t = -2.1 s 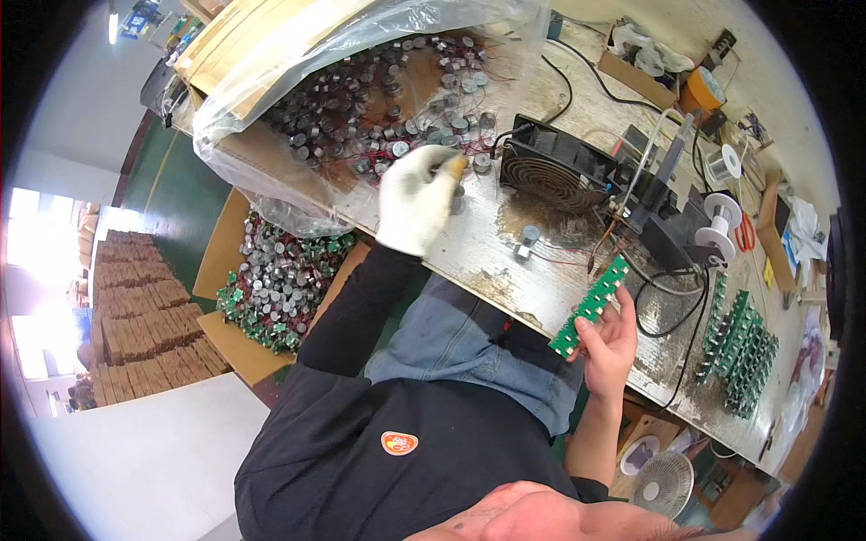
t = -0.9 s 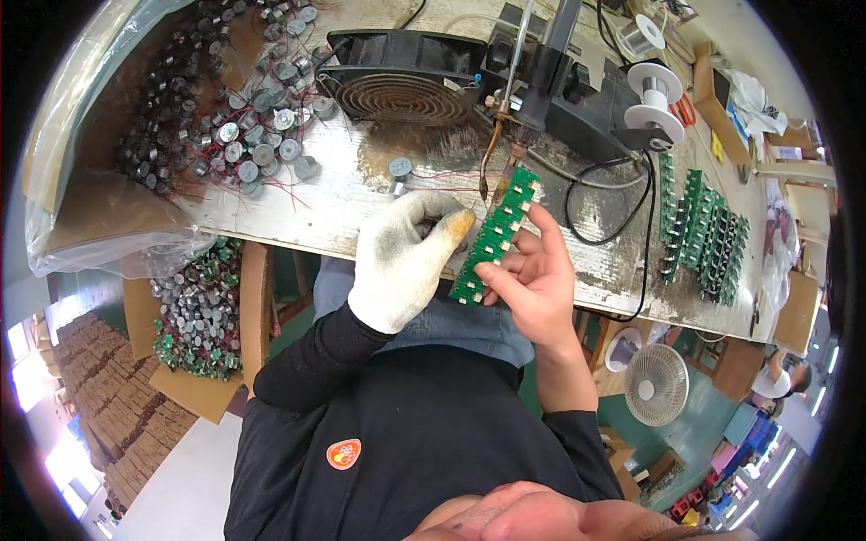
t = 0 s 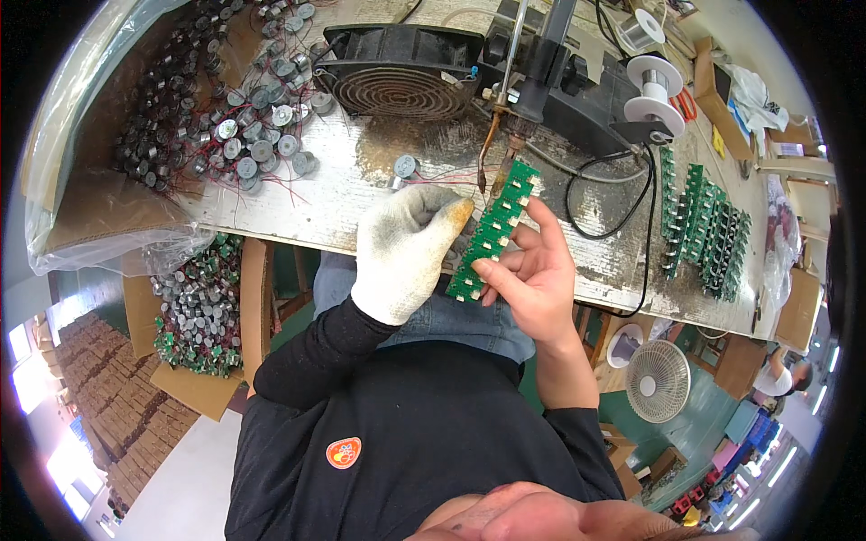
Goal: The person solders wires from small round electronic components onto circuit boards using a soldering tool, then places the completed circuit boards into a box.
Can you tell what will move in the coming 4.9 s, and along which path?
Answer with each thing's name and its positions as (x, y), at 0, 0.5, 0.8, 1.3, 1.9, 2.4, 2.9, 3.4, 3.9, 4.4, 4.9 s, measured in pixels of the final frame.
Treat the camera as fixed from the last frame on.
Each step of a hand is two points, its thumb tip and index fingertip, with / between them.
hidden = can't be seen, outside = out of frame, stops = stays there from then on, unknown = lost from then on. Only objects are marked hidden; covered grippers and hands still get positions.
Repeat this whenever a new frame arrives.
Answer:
round silver component with wires: (304, 164) (304, 164) (304, 164) (304, 164) (304, 164) (312, 185) (320, 209) (326, 201) (331, 192) (337, 183) hidden
left hand: (460, 207)/(464, 208) (466, 214)/(474, 214) (458, 210)/(467, 210) (456, 204)/(465, 207) (446, 209)/(439, 186) (328, 173)/(306, 158) (326, 181)/(308, 170) (341, 167)/(329, 162) (323, 165)/(332, 142) (413, 216)/(410, 198) (457, 224)/(457, 216)
right hand: (483, 266)/(519, 194) (489, 268)/(516, 196) (487, 267)/(515, 196) (487, 265)/(516, 190) (491, 259)/(521, 190) (499, 248)/(526, 189) (498, 247)/(524, 187) (496, 248)/(522, 185) stops

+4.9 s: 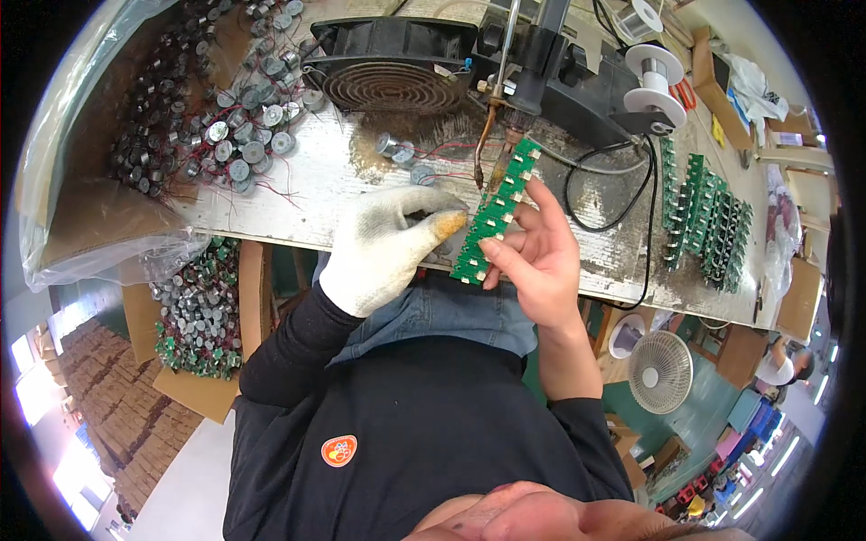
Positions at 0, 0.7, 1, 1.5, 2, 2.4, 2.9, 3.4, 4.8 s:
round silver component with wires: (403, 151) (410, 153) (419, 151) stops
round silver component with wires: (283, 142) (283, 142) (283, 142) (283, 142) (283, 142) (283, 142) (283, 142) (304, 185) (380, 190)
left hand: (455, 220)/(454, 211) (462, 209)/(462, 209) (467, 207)/(465, 205) (463, 210)/(465, 208) (464, 202)/(468, 206) (457, 206)/(454, 209) (308, 163)/(282, 145) (319, 184)/(307, 177) (458, 217)/(460, 212)

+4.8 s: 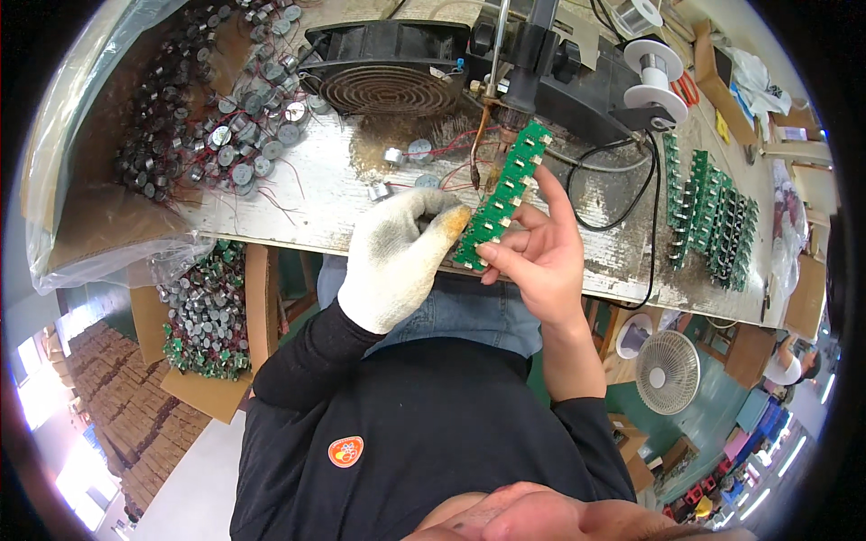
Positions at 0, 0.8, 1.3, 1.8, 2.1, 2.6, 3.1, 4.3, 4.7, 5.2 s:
green circuit board strip: (503, 195) (511, 181) (511, 190) (508, 191) (511, 192) (506, 193) (526, 179) stops
round silver component with wires: (419, 149) (438, 143) stops
round silver component with wires: (380, 192) (383, 190) (385, 189) hidden hidden hidden (441, 173) stops
left hand: (458, 218)/(460, 213) (459, 203)/(461, 205) (457, 208)/(461, 214) (451, 201)/(454, 211) (455, 200)/(456, 208) (453, 206)/(453, 211) (280, 225)/(274, 202) (344, 219)/(341, 184) (387, 204)/(374, 185) (306, 189)/(289, 165)
right hand: (487, 249)/(531, 166) (493, 242)/(541, 156) (492, 246)/(539, 164) (487, 244)/(537, 162) (491, 246)/(542, 161) (487, 248)/(538, 166) (509, 220)/(554, 156) stops

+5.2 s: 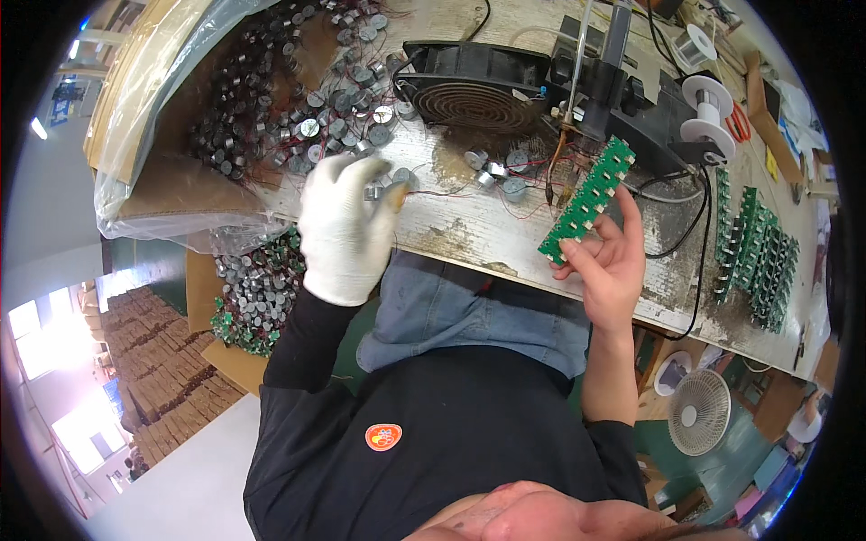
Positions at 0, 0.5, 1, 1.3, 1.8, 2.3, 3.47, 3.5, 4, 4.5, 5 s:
round silver component with wires: (517, 161) (517, 161) (517, 161) (517, 161) (517, 161) (517, 161) (522, 156) (524, 156) (538, 154) stops
round silver component with wires: (403, 179) (409, 178) (383, 171) (371, 179) (344, 196) hidden hidden hidden hidden hidden hidden
left hand: (390, 186)/(378, 162) (425, 189)/(396, 181) (386, 184)/(375, 154) (406, 184)/(383, 176) (336, 187)/(320, 193) (405, 162)/(399, 140) (527, 227)/(525, 229) stops

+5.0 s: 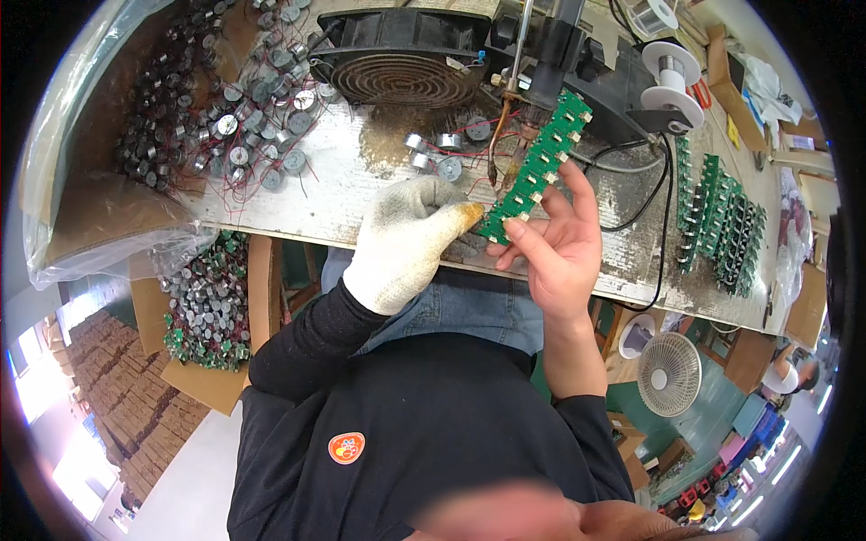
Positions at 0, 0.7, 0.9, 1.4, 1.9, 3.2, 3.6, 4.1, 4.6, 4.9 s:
green circuit board strip: (539, 166) (539, 168) (542, 166) (534, 170) (553, 159) (544, 154) (550, 149) stops
round silver component with wires: (449, 168) (449, 168) (449, 168) (449, 168) (449, 168) (449, 168) (456, 162) (471, 150) stops
round silver component with wires: hidden hidden hidden (285, 165) (289, 165) (395, 186) hidden hidden hidden hidden
left hand: (471, 207)/(474, 208) (465, 202)/(469, 208) (468, 197)/(473, 206) (464, 209)/(463, 208) (307, 173)/(281, 150) (469, 212)/(473, 219) (470, 210)/(481, 214) (474, 201)/(489, 202) (469, 207)/(477, 211) (466, 197)/(476, 202)
right hand: (515, 224)/(554, 157) (514, 226)/(556, 157) (516, 227)/(556, 157) (510, 227)/(554, 160) (535, 208)/(570, 155) (520, 221)/(553, 158) (522, 210)/(552, 152) (526, 208)/(557, 147) unknown

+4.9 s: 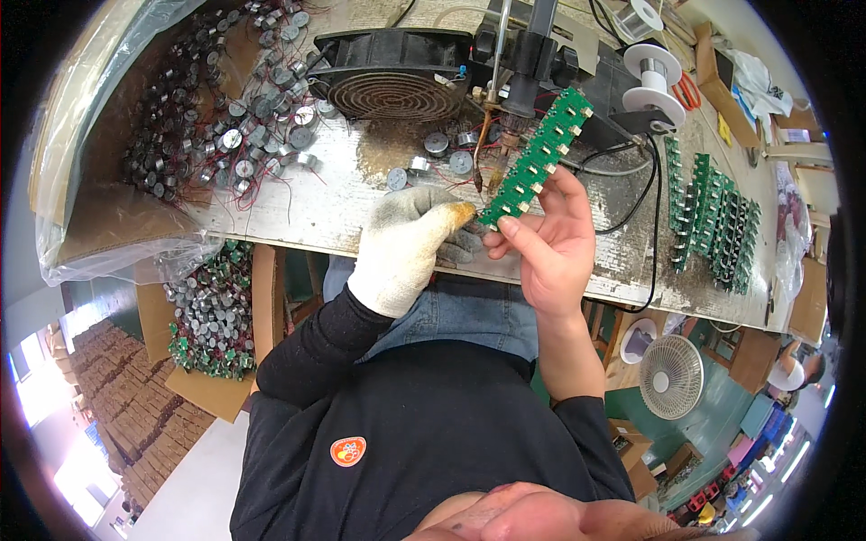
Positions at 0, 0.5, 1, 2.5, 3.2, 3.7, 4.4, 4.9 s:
green circuit board strip: (541, 154) (540, 156) (537, 207) (606, 172) (625, 180) (615, 166) (625, 182) (619, 184)
round silver component with wires: (396, 179) (396, 179) (410, 192) hidden hidden hidden hidden hidden
left hand: (457, 205)/(468, 210) (457, 199)/(473, 205) (453, 271)/(448, 245) (616, 191)/(627, 180) (621, 193)/(629, 178) (622, 181)/(626, 165) (625, 201)/(625, 177) (639, 213)/(636, 189)

